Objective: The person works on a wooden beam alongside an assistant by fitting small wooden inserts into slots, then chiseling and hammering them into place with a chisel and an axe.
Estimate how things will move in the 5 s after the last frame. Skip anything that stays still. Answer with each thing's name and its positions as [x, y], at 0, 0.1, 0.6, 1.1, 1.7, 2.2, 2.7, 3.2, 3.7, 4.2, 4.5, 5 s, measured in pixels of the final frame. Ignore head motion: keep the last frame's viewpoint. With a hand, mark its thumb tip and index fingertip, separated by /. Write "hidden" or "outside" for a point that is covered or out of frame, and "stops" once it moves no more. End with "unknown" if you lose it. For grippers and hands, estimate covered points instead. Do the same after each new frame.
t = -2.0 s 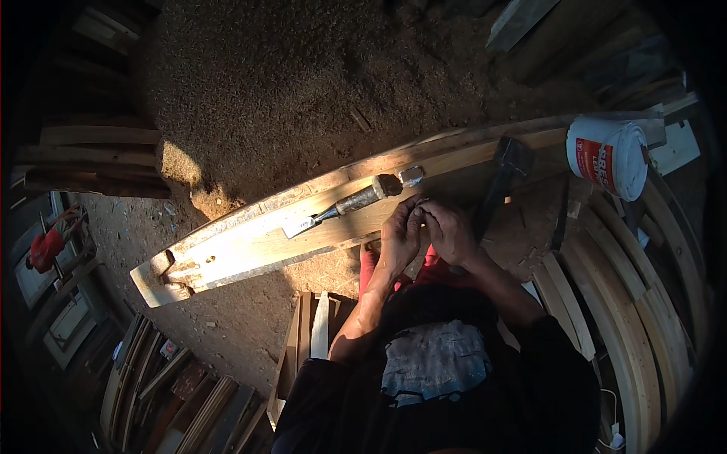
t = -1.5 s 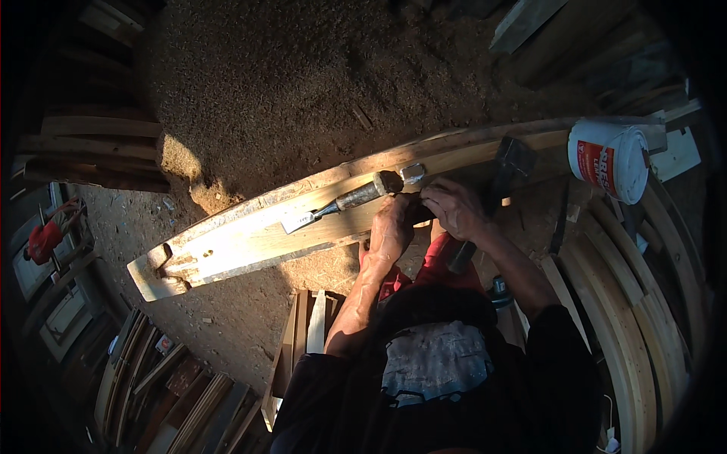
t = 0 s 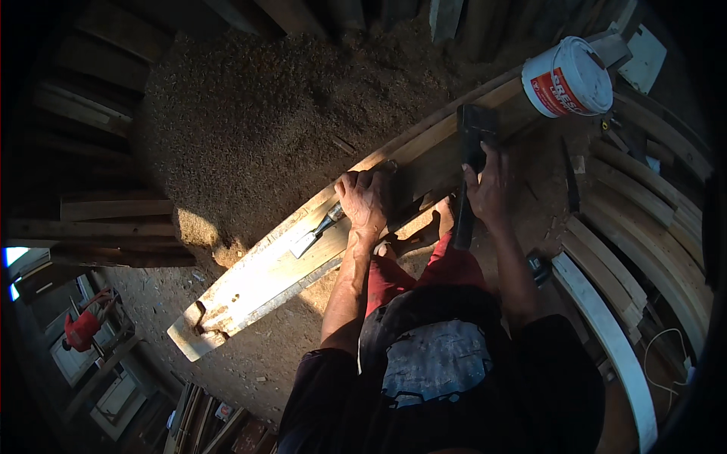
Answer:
axe with dark handle: [471, 162] [473, 163] [462, 177] [443, 194] [428, 197] [449, 177] [467, 174] [458, 169] stops
wide chisel: [334, 215] [334, 215] [334, 215] [334, 215] [334, 215] [334, 215] [334, 215] [333, 205] [458, 226] [525, 228] [494, 187] [494, 187]
left hand: [381, 186]/[385, 170] [381, 183]/[385, 167] [379, 182]/[378, 172] [380, 181]/[378, 169] [367, 195]/[364, 171] [377, 181]/[377, 168] [379, 183]/[373, 170] [335, 213]/[328, 191] [436, 263]/[458, 244] [378, 183]/[375, 174] [371, 182]/[370, 178] [373, 186]/[374, 182]
right hand: [465, 166]/[479, 143] [468, 182]/[486, 161] [452, 197]/[467, 173] [442, 221]/[453, 197] [437, 215]/[440, 192] [441, 206]/[451, 185] [452, 175]/[459, 173] [452, 185]/[469, 169] [475, 213]/[460, 205] [524, 222]/[528, 221] [490, 199]/[499, 189] [436, 184]/[463, 169]

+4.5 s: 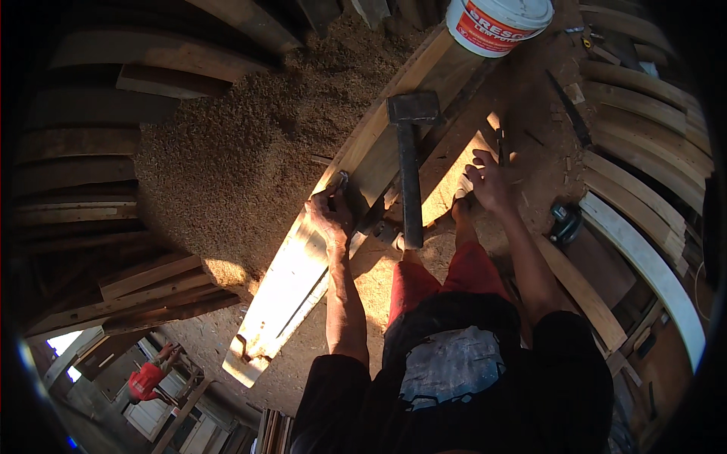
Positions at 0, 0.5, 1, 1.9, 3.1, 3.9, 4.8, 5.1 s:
axe with dark handle: [408, 154] [408, 154] [417, 154] [385, 193] [412, 145] [412, 145] [412, 145] [426, 146]
left hand: [339, 192]/[336, 188] [342, 195]/[341, 191] [344, 195]/[345, 190] [346, 199]/[341, 188] [340, 223]/[330, 218] [346, 211]/[340, 199] [356, 203]/[351, 189] [354, 199]/[350, 187]
right hand: [471, 167]/[479, 152] [399, 174]/[426, 147] [406, 177]/[419, 161] [406, 210]/[399, 180] [382, 196]/[364, 179] [366, 183]/[357, 182] [373, 175]/[359, 158] [420, 159]/[438, 135]

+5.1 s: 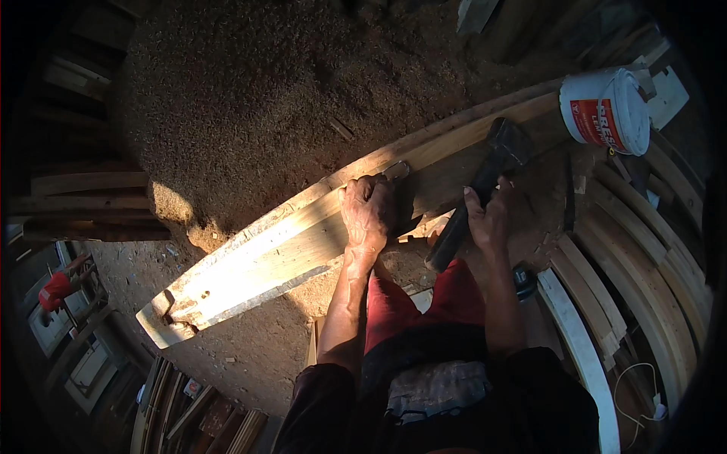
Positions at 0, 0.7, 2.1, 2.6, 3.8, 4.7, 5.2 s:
axe with dark handle: [485, 182] [447, 214] [472, 198] [471, 182] [474, 180] [472, 184] [445, 220]
left hand: [385, 198]/[389, 182] [381, 199]/[384, 184] [379, 192]/[381, 180] [382, 188]/[381, 179] [377, 188]/[380, 175] [382, 192]/[382, 178] [372, 191]/[377, 176]
right hand: [471, 190]/[497, 176] [442, 225]/[448, 191] [457, 208]/[465, 190] [466, 182]/[485, 176] [447, 189]/[451, 174] [462, 182]/[489, 168] [439, 231]/[447, 198]

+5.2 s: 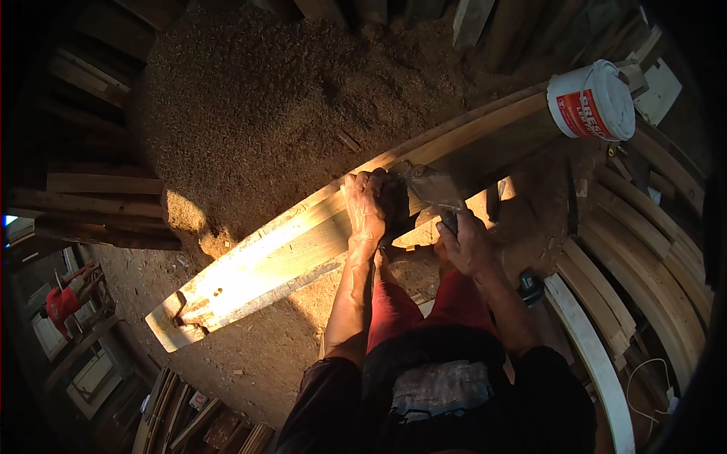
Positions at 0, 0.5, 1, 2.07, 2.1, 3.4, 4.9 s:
axe with dark handle: [448, 213] [430, 199] [447, 204] [473, 186] stops
left hand: [381, 191]/[385, 176] [375, 196]/[383, 173] [377, 193]/[383, 172] [392, 185]/[386, 174] [391, 185]/[387, 175] [386, 212]/[381, 187] [388, 191]/[389, 181]
right hand: [443, 224]/[449, 193] [434, 213]/[438, 189] [439, 209]/[445, 185] [464, 173]/[479, 171] [463, 173]/[480, 171] [445, 150]/[441, 143] [456, 180]/[472, 156]

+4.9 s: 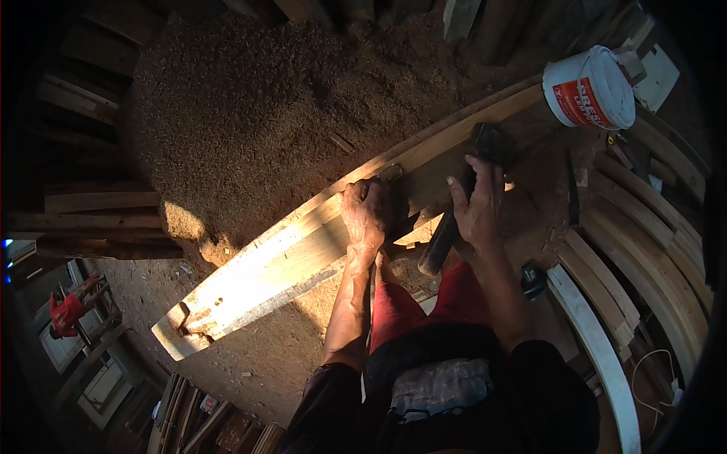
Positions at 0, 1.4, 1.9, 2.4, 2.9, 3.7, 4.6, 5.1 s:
axe with dark handle: [465, 187] [441, 212] [467, 195] [474, 192] [429, 199] [443, 202] [432, 206] [436, 217]
left hand: [380, 196]/[381, 185] [379, 190]/[382, 182] [382, 191]/[382, 179] [382, 187]/[381, 181] [370, 195]/[373, 182] [376, 193]/[377, 179] [362, 194]/[370, 178] [361, 196]/[361, 169]
right hand: [448, 182]/[465, 157] [435, 216]/[441, 185] [450, 204]/[460, 184] [460, 190]/[465, 179] [433, 211]/[436, 185] [435, 212]/[441, 186] [431, 220]/[434, 196] [432, 225]/[439, 199]

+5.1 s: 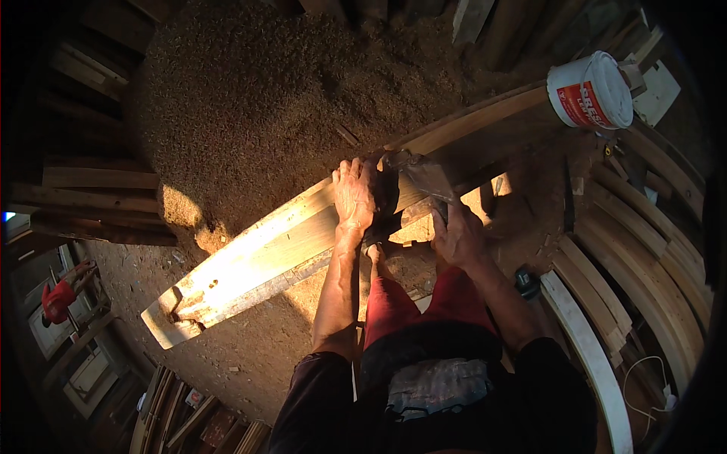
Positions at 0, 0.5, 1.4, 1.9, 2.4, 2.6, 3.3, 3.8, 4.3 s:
axe with dark handle: [440, 205] [484, 182] [471, 169] [471, 169] [471, 169] [471, 169] [471, 169] [471, 169] [481, 179]
white cigarette: hidden hidden hidden [606, 69] [624, 72] [584, 63] [475, 168] [367, 214] [328, 168]
left hand: [363, 186]/[365, 159] [383, 166]/[374, 154] [373, 173]/[370, 162] [364, 178]/[359, 166] [378, 178]/[364, 166] [371, 183]/[362, 170] [386, 194]/[389, 174] [369, 215]/[378, 203] [353, 171]/[341, 163]
right hand: [434, 215]/[442, 189] [471, 171]/[474, 171] [614, 140]/[621, 148] [622, 95]/[632, 92] [625, 74]/[625, 70] [591, 89]/[585, 82] [459, 180]/[483, 169] [396, 235]/[398, 211] [465, 186]/[474, 181]

